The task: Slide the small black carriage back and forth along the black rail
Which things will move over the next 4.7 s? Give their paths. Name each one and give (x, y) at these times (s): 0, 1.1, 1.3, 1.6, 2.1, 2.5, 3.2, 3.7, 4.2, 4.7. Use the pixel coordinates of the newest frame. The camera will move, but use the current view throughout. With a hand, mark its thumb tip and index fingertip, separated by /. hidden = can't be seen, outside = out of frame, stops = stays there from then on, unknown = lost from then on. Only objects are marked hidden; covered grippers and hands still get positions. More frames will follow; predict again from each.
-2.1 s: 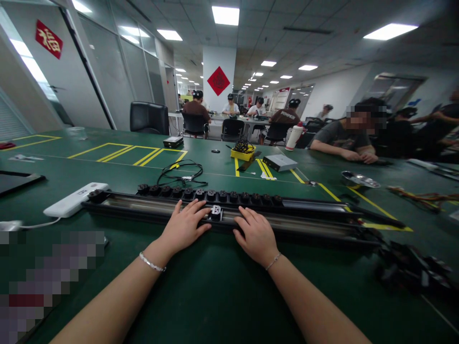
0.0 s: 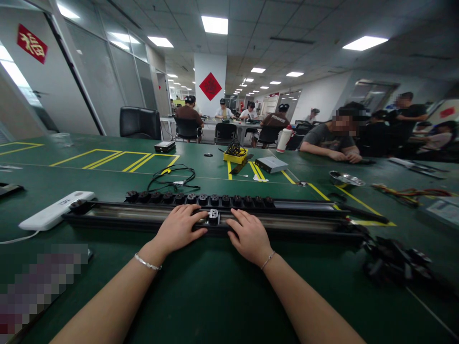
left hand: (205, 229)/(208, 214) (208, 230)/(210, 215) (208, 230)/(211, 214) (208, 230)/(212, 214) (209, 230)/(213, 214) (209, 230)/(213, 215) (208, 232)/(216, 215) stops

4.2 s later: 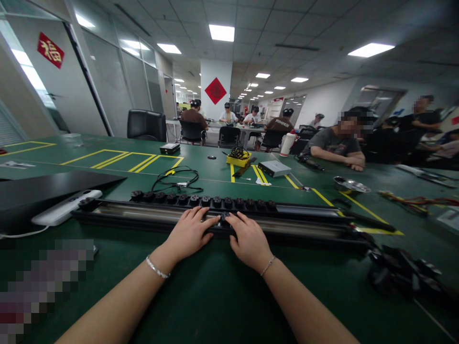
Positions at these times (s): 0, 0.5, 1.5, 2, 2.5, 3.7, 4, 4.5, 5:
small black carriage with silver top: (224, 220) (223, 220) (225, 221) (227, 221) (228, 221) (231, 220) stops
right hand: (234, 236)/(225, 219) (235, 236)/(225, 219) (234, 234)/(226, 220) (234, 234)/(228, 221) (235, 233)/(228, 222) (235, 224)/(233, 212) stops

